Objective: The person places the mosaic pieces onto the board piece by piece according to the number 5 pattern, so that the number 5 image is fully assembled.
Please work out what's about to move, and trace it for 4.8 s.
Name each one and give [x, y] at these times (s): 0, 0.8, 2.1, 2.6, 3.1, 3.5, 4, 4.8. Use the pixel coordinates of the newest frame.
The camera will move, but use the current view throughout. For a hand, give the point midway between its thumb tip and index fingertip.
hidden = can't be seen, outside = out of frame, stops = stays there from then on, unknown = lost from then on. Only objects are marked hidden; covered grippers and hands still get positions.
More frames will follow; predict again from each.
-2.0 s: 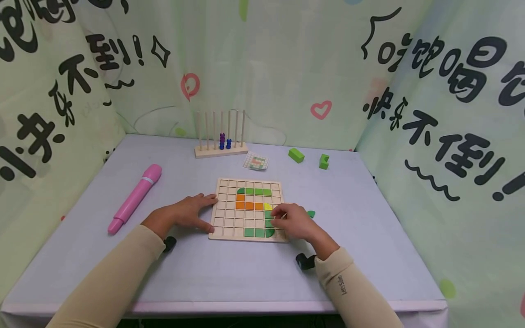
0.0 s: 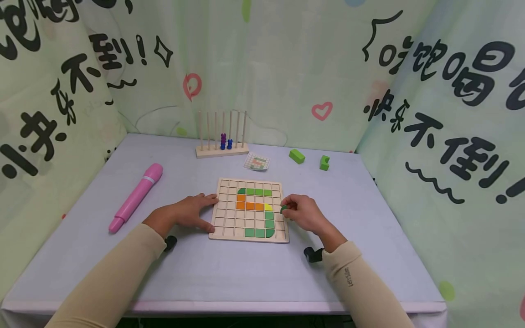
dark green quarter-circle tile: [285, 209] [239, 229] stops
light green square tile: [301, 217] [301, 217] [301, 217] [301, 216] [300, 216] [299, 217] [281, 211] [240, 220]
right hand: [289, 208] [247, 226] [266, 218] [298, 214] [308, 216] [306, 215] [287, 210] [250, 218]

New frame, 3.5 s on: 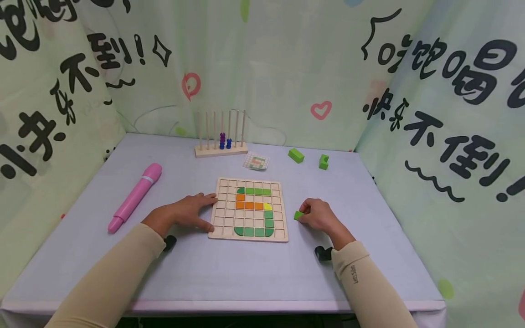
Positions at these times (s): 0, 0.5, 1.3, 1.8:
light green square tile: [299, 216] [280, 211] [239, 220] [239, 221]
right hand: [306, 214] [286, 209] [249, 217] [248, 218]

